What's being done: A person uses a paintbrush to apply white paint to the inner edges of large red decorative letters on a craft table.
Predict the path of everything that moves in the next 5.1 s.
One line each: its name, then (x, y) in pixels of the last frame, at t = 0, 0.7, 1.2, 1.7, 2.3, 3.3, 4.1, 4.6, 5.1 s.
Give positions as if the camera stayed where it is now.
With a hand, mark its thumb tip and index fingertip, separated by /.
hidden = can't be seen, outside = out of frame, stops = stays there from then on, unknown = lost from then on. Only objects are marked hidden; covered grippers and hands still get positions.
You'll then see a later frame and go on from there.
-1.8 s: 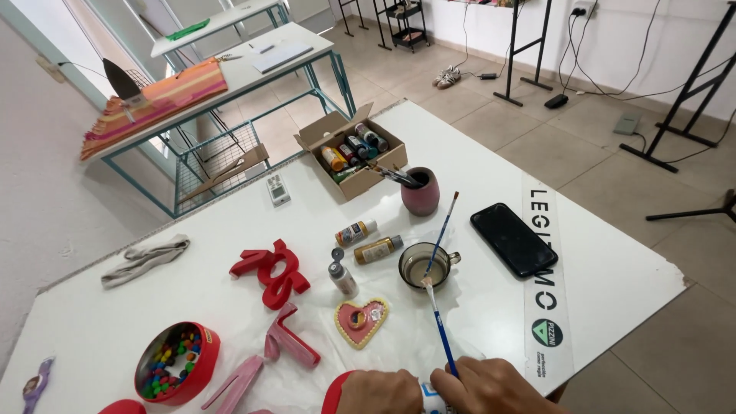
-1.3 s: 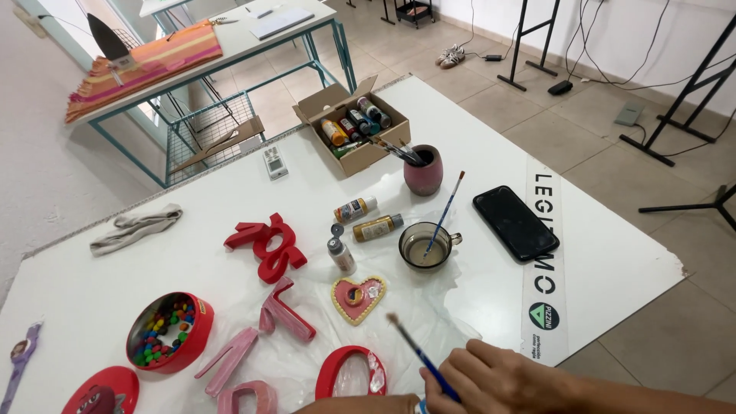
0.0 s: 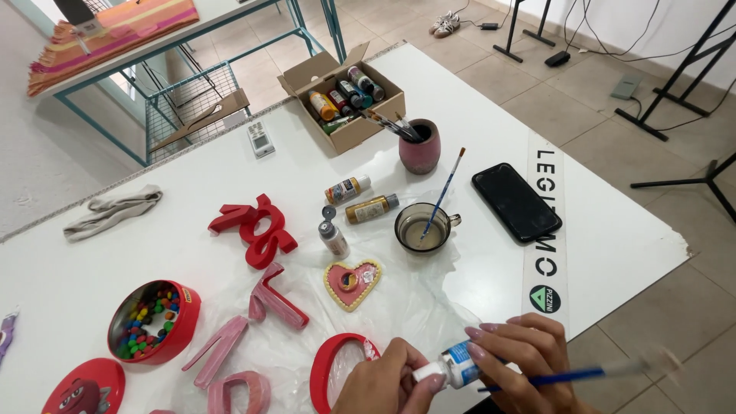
white paint bottle with blue label: (460, 365) (458, 348) (500, 334) (497, 345) (488, 269) (481, 273) stops
small white bottle cap: (429, 375) (431, 364) (440, 370) (449, 375) hidden (418, 296) stops
blue paintbrush with pale flat bristles: (572, 375) (561, 347) (554, 307) (565, 315) (535, 261) (498, 314) (419, 327) (405, 354) (398, 372)
large red letter O: (345, 371) (345, 371) (345, 371) (345, 371) (345, 371) (332, 384) (316, 390) stops
left hand: (441, 378)/(420, 373) (448, 363)/(413, 372) unknown
right hand: (469, 364)/(474, 349) (461, 345)/(469, 324) (474, 346)/(494, 309) (497, 346)/(494, 325) (486, 295)/(491, 258) (544, 329)/(520, 320) (401, 338)/(398, 341) (386, 368)/(378, 369) (377, 387)/(372, 393)

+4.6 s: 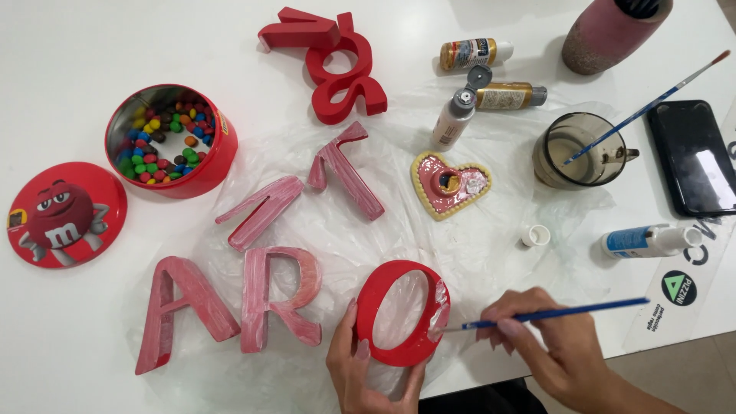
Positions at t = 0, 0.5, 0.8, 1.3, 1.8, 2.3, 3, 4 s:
blue paintbrush with pale flat bristles: (541, 315) (532, 336) (532, 341) (547, 345) (563, 341) (545, 337) (540, 378) (562, 333)
right hand: (505, 321)/(487, 316) (496, 343)/(477, 343) (495, 347)/(476, 341) (511, 344)/(492, 333) (518, 339)/(500, 327) (502, 337)/(486, 321) (491, 373)/(478, 360) (509, 325)/(499, 314)

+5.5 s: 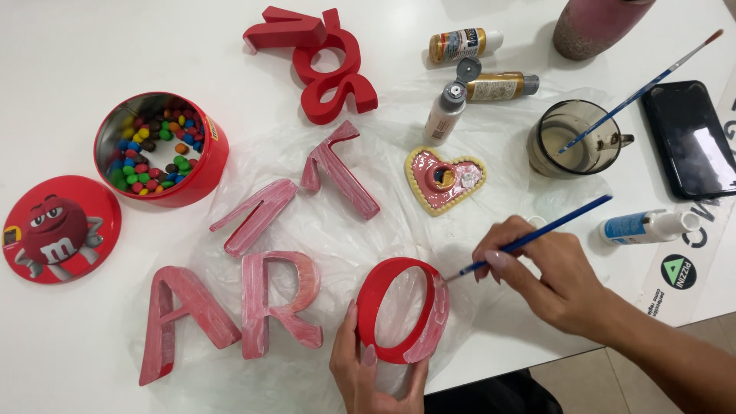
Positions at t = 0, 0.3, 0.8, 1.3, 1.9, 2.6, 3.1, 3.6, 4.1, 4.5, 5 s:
blue paintbrush with pale flat bristles: (528, 238) (528, 322) (555, 342) (562, 352) (580, 325) (593, 279) (546, 181) (585, 247) (517, 304) (527, 334) (538, 370)
large red letter O: (403, 310) (402, 310) (404, 310) (404, 309) (404, 310) (405, 309) (400, 312) (404, 314) (423, 322) stops
left hand: (428, 339)/(363, 341) (434, 346)/(373, 340) (434, 343)/(363, 337) (430, 340)/(363, 339) (431, 340)/(362, 339) (433, 340)/(365, 336) (371, 341)/(352, 306) (436, 349)/(379, 348) (437, 350)/(406, 370) (433, 361)/(405, 376) (411, 379)/(391, 347)
right hand: (492, 254)/(475, 261) (489, 309)/(478, 294) (515, 326)/(495, 312) (517, 334)/(501, 319) (524, 316)/(506, 315) (538, 268)/(521, 258) (511, 182)/(511, 173) (554, 252)/(530, 255) (489, 315)/(470, 324) (490, 337)/(468, 337) (486, 356)/(471, 345)

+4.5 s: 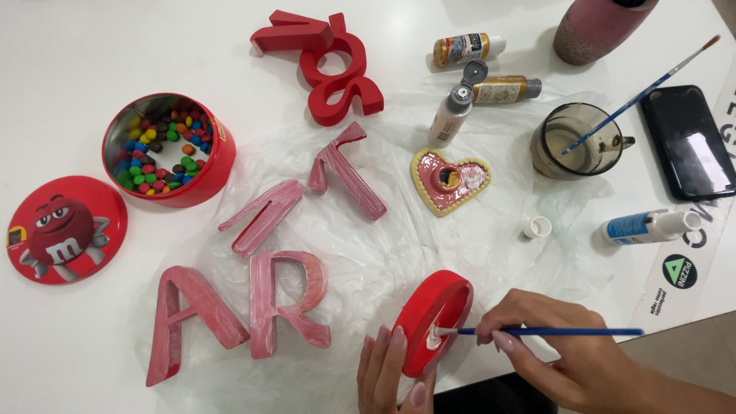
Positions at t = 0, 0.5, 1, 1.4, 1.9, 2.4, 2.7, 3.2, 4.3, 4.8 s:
blue paintbrush with pale flat bristles: (537, 331) (550, 365) (495, 284) (505, 294) (528, 300) (524, 306) (532, 308) (534, 332) (455, 350) (452, 343)
large red letter O: (432, 323) (431, 322) (417, 310) stops
left hand: (440, 361)/(415, 375) (419, 379)/(399, 347) (417, 363)/(397, 338) (413, 363)/(405, 368) (428, 356)/(413, 365) (409, 372)/(401, 343) (417, 366)/(408, 358) (410, 371)/(404, 359) (415, 382)/(410, 353) (417, 384)/(414, 352)
right hand: (500, 335)/(477, 335) (499, 352)/(482, 341) (475, 290)/(464, 306) (474, 308)/(458, 314) (479, 309)/(464, 304) (474, 306)/(468, 303) (481, 310)/(474, 303) (486, 334)/(470, 325) (459, 369)/(458, 359) (451, 343)/(447, 350)

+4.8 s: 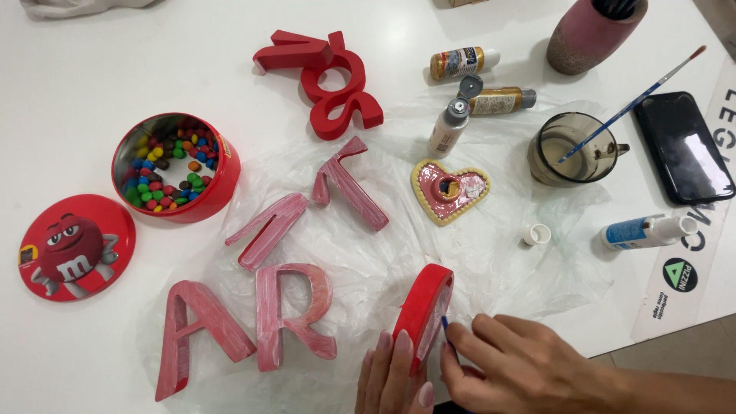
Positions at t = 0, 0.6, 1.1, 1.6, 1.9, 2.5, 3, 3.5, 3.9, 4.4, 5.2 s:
blue paintbrush with pale flat bristles: (454, 347) (469, 350) (477, 344) (482, 340) (490, 360) (475, 344) (470, 348) (513, 282) (506, 290) (509, 276) (520, 308)
left hand: (422, 389)/(418, 358) (425, 385)/(424, 369) (421, 382)/(418, 368) (415, 373)/(400, 338) (416, 382)/(416, 370) (414, 380)/(415, 364) (414, 380)/(416, 369) (418, 374)/(419, 370) (418, 377)/(420, 372) (435, 353)/(420, 378) (436, 349)/(404, 383)
right hand: (454, 348)/(450, 354) (453, 354)/(466, 345) (468, 340)/(487, 351) (474, 345)/(485, 348) (473, 363)/(476, 350) (462, 340)/(484, 348) (462, 342)/(467, 353) (489, 293)/(476, 307) (481, 305)/(464, 314) (487, 287)/(484, 303) (494, 318)/(475, 327)

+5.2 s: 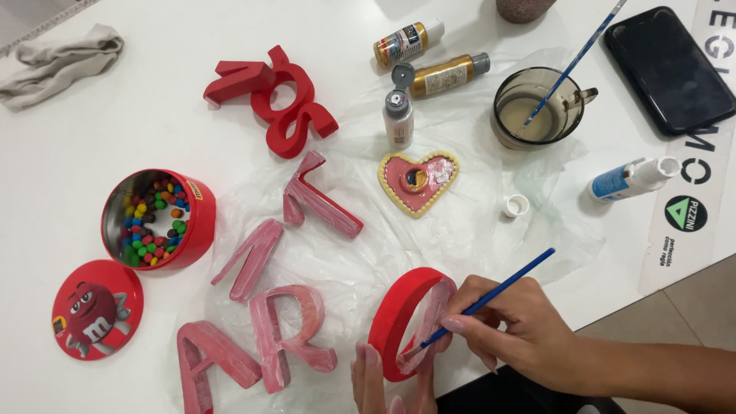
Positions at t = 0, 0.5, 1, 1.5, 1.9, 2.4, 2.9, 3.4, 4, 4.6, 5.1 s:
blue paintbrush with pale flat bristles: (480, 304) (502, 309) (512, 351) (516, 370) (512, 376) (484, 287) (501, 302) (510, 311) (500, 309) (530, 337) (494, 405)
left hand: (434, 343)/(388, 392) (429, 350)/(389, 396) (430, 351)/(391, 389) (431, 354)/(393, 389) (432, 352)/(395, 389) (412, 378)/(377, 357) (431, 355)/(402, 394) (430, 349)/(401, 395) (430, 351)/(401, 393) (431, 349)/(390, 391) (428, 348)/(374, 386)
right hand: (451, 321)/(439, 330) (468, 323)/(453, 324) (477, 357)/(456, 356) (491, 374)/(455, 371) (490, 375)/(456, 359) (469, 300)/(452, 313) (477, 322)/(449, 319) (480, 321)/(454, 317) (477, 325)/(452, 330) (495, 350)/(470, 341) outside/(479, 399)

